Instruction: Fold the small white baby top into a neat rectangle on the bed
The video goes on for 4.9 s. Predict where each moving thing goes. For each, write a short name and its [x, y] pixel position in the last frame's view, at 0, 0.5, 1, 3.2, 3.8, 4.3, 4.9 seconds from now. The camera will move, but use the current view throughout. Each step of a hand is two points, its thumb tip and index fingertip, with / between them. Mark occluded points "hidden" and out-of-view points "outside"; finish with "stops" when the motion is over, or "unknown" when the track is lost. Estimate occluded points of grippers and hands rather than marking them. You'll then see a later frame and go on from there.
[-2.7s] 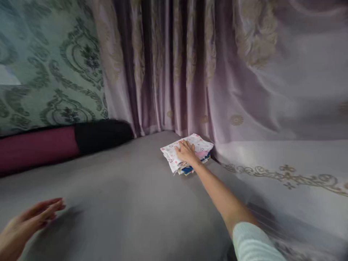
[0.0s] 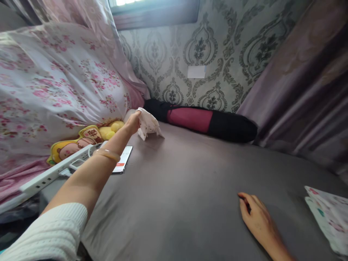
small white printed baby top: [148, 124] [178, 141] [207, 164] [254, 171] [229, 154] [230, 153] [233, 206]
left hand: [142, 109]/[146, 114] [171, 116]/[178, 122] [201, 136]/[209, 145] [203, 129]/[195, 128] [207, 121]/[200, 121] [204, 120]/[200, 124] [178, 142]/[180, 138]
right hand: [242, 201]/[238, 196] [223, 179]/[217, 176] [224, 158]/[224, 150] [327, 151]/[299, 152] [287, 146]/[277, 150] [282, 134]/[271, 139] [321, 180]/[299, 176]

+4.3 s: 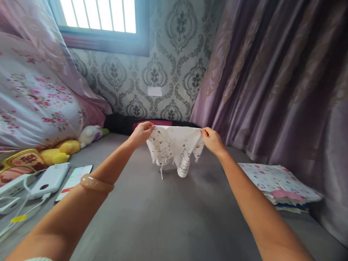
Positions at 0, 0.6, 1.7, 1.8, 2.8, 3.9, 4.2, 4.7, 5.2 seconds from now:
small white printed baby top: [175, 146] [167, 168] [171, 153] [171, 157] [170, 155] [165, 190] [166, 189] [166, 181] [167, 182]
left hand: [157, 126]/[155, 130] [133, 140]/[136, 139] unknown
right hand: [201, 130]/[199, 134] [203, 146]/[201, 148] [195, 138]/[195, 141] [197, 138]/[195, 141] [198, 139]/[195, 141] [188, 164]/[187, 166] [186, 164]/[185, 166] [184, 159]/[184, 162] [181, 160]/[181, 160]

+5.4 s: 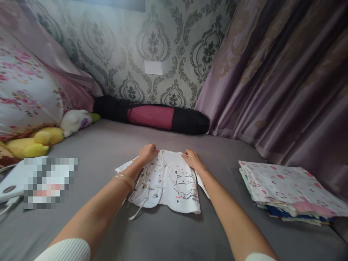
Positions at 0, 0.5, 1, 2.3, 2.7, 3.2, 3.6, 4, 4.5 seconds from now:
left hand: [158, 150]/[155, 150] [142, 153]/[134, 159] [125, 165]/[122, 164] [131, 204]/[133, 194] [125, 199]/[131, 191] [146, 205]/[150, 199] [158, 203]/[155, 199] [155, 199]/[155, 202] [169, 202]/[170, 202]
right hand: [183, 154]/[184, 156] [200, 167]/[205, 174] [210, 180]/[212, 181] [197, 211]/[196, 197] [202, 209]/[196, 196] [180, 209]/[178, 206] [166, 198]/[166, 195] [171, 187]/[170, 189] [166, 184]/[166, 185]

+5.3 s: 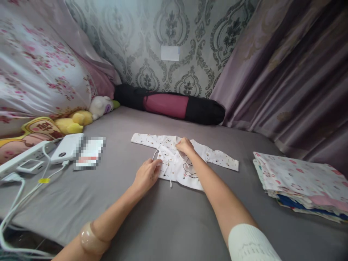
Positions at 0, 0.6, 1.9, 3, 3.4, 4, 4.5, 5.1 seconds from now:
left hand: [158, 166]/[161, 164] [155, 167]/[157, 166] [182, 172]/[187, 164] [186, 167]/[183, 155] [180, 162]/[178, 152] [179, 162]/[179, 153] [185, 168]/[185, 159] [202, 156]/[207, 154]
right hand: [177, 147]/[177, 147] [182, 142]/[180, 144] [187, 165]/[190, 156] [190, 136]/[188, 136] [174, 137]/[174, 136] [182, 145]/[182, 138] [189, 166]/[192, 155] [231, 160]/[228, 153]

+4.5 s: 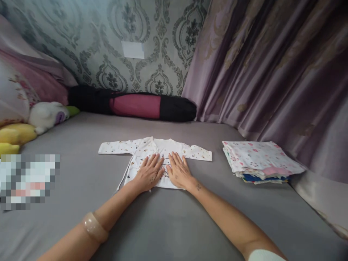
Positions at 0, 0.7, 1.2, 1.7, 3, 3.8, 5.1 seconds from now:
left hand: [163, 169]/[163, 159] [179, 153]/[184, 150] [181, 152]/[183, 146] [185, 155]/[183, 146] [147, 166]/[148, 159] [147, 166]/[148, 159] [106, 145]/[103, 144]
right hand: [167, 166]/[169, 155] [205, 152]/[202, 146] [211, 154]/[209, 152] [215, 144]/[208, 145] unknown

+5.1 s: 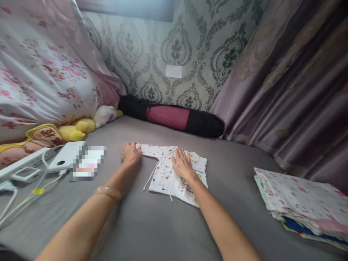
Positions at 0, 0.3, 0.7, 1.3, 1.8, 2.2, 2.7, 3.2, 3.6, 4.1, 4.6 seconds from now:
left hand: [139, 147]/[136, 145] [138, 146]/[135, 145] [138, 146]/[135, 147] [136, 146]/[136, 146] [141, 138]/[141, 136] [167, 139]/[164, 139] [182, 151]/[182, 150] [176, 150]/[179, 146] [176, 157]/[177, 151] [178, 156]/[177, 151] [181, 160]/[179, 153]
right hand: [173, 157]/[176, 150] [170, 156]/[173, 149] [170, 156]/[172, 149] [161, 155]/[166, 149] [162, 154]/[165, 148] [191, 154]/[187, 152] [192, 156]/[188, 155] unknown

